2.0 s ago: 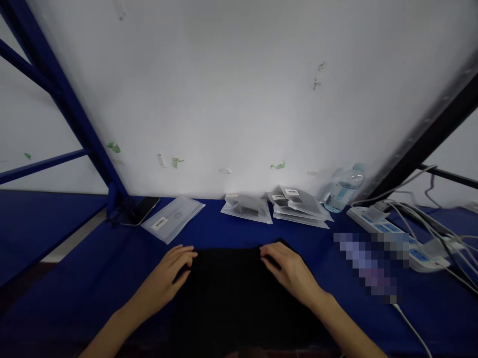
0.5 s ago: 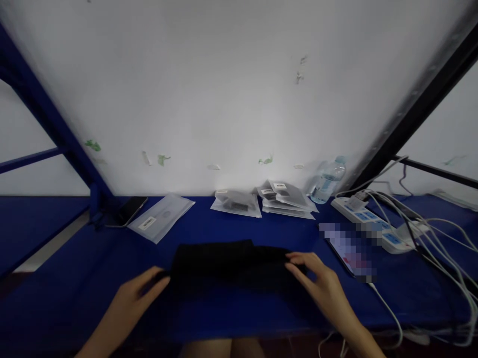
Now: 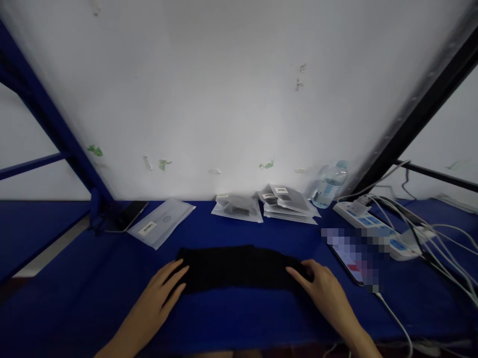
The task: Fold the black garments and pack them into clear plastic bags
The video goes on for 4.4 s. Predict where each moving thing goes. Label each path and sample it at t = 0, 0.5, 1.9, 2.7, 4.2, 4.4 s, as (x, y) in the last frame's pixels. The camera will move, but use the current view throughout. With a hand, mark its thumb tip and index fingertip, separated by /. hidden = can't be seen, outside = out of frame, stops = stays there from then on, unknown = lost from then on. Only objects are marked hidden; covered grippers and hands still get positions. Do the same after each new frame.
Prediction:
black garment: (240, 268) (252, 267) (227, 272) (226, 278) (224, 287) (227, 285)
clear plastic bag with barcode label: (162, 222) (162, 222) (162, 222) (162, 222) hidden (204, 252)
left hand: (180, 282)/(189, 263) (201, 313)/(206, 280) (207, 318)/(215, 288) (205, 302)/(218, 278) unknown
right hand: (291, 265)/(299, 266) (301, 244)/(307, 248) (243, 267)/(243, 254) (234, 290)/(240, 265) (230, 282)/(229, 265) (230, 283)/(229, 270)

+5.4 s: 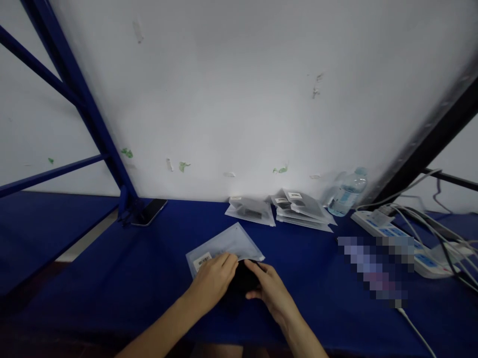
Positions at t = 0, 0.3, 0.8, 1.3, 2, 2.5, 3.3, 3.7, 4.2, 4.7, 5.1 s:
black garment: (243, 280) (245, 278) (233, 258) (230, 253) (231, 250) (235, 249) (236, 251) (232, 248) (255, 203) stops
clear plastic bag with barcode label: (224, 249) (222, 248) (230, 256) (228, 256) (229, 253) (233, 252) (233, 255) (230, 251) (252, 204) stops
left hand: (235, 263)/(237, 268) (234, 262)/(237, 268) (237, 274)/(240, 281) (235, 273)/(233, 283) (265, 272)/(265, 271) (205, 279)/(207, 286) (223, 262)/(234, 244) (219, 258)/(224, 235) (208, 247)/(206, 228) (210, 250)/(209, 233) (210, 252)/(212, 237)
right hand: (244, 259)/(241, 265) (243, 280)/(243, 287) (232, 273)/(232, 273) (266, 260)/(265, 267) (267, 261)/(265, 272) (267, 259)/(269, 272) (245, 242)/(255, 245) (244, 238)/(250, 244) (264, 197)/(268, 194) (255, 209)/(257, 201) (264, 233)/(260, 224)

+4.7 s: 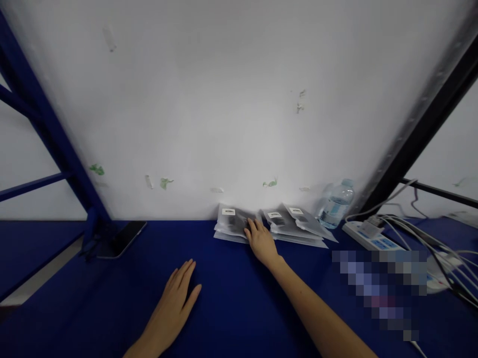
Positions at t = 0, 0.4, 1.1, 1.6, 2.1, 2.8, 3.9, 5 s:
left hand: (196, 285)/(196, 262) (197, 288)/(199, 267) (190, 289)/(196, 271) stops
right hand: (247, 229)/(249, 218) (258, 259)/(253, 247) (272, 272)/(266, 259) stops

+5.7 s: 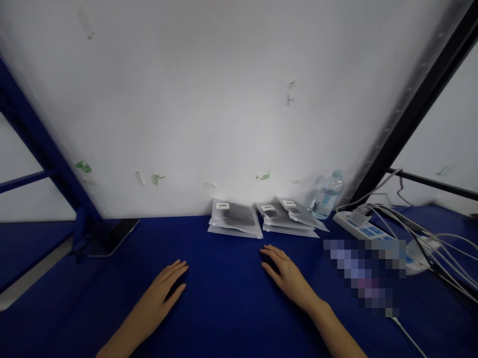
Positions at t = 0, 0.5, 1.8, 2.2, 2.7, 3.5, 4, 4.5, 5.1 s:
black garment: (238, 214) (238, 214) (238, 214) (238, 214) (238, 214) (238, 214) (237, 215) (236, 277) (224, 293)
clear plastic bag with barcode label: (235, 216) (235, 216) (235, 216) (235, 216) (235, 216) (235, 216) (235, 217) (238, 278) (226, 295)
left hand: (183, 284)/(190, 266) (183, 284)/(190, 266) (183, 284)/(190, 266) (183, 284)/(189, 266) (183, 284)/(190, 265) (182, 284)/(190, 266) (182, 281)/(188, 265) (217, 306)/(214, 330) (193, 327)/outside
right hand: (264, 263)/(259, 251) (264, 263)/(259, 251) (264, 263)/(259, 251) (264, 263)/(259, 251) (264, 263)/(259, 251) (243, 244)/(243, 245) (214, 222)/(216, 227) (214, 314)/(213, 328) (258, 292)/(264, 305)

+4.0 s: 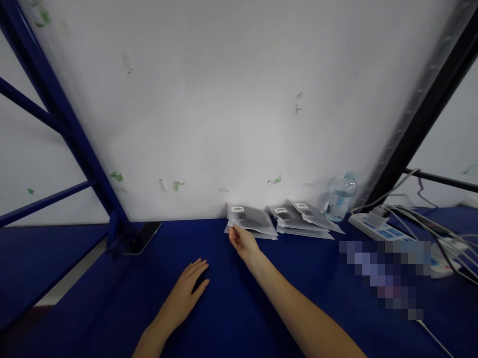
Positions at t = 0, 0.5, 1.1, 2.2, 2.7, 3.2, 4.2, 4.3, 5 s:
black garment: (252, 217) (256, 273) (245, 287) (238, 292) (232, 307) (232, 324) (230, 298) (233, 295) (237, 279)
clear plastic bag with barcode label: (250, 219) (258, 273) (248, 288) (240, 286) hidden hidden (190, 241) stops
left hand: (206, 277)/(210, 263) (241, 296)/(239, 319) (222, 314)/(214, 349) (230, 317)/(228, 352) unknown
right hand: (232, 223)/(233, 228) (240, 303)/(238, 317) (278, 286)/(284, 299) (257, 308)/(244, 285) (266, 336)/(236, 315) outside/(244, 335) (257, 291)/(258, 269) (271, 277)/(267, 269) (284, 263)/(277, 261)

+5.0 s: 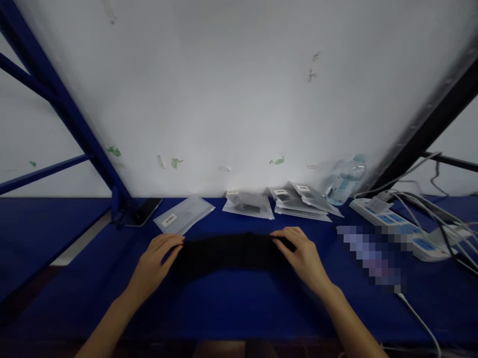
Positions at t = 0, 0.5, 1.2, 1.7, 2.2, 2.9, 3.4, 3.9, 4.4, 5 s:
black garment: (230, 252) (238, 284) (235, 276) (238, 275) (237, 270) (236, 297) stops
clear plastic bag with dark item inside: (248, 205) (248, 205) (248, 205) (248, 205) (248, 205) (240, 205) (226, 238) (218, 244) (226, 250) (230, 253)
left hand: (179, 248)/(186, 242) (165, 334)/(186, 323) (182, 222)/(184, 215) unknown
right hand: (276, 239)/(271, 238) (293, 311)/(286, 300) (258, 221)/(257, 221) (283, 238)/(283, 238) (278, 226)/(275, 227) (263, 206)/(260, 206) (262, 243)/(259, 241) (263, 255)/(264, 257) (266, 252)/(268, 256) (268, 256)/(269, 258)

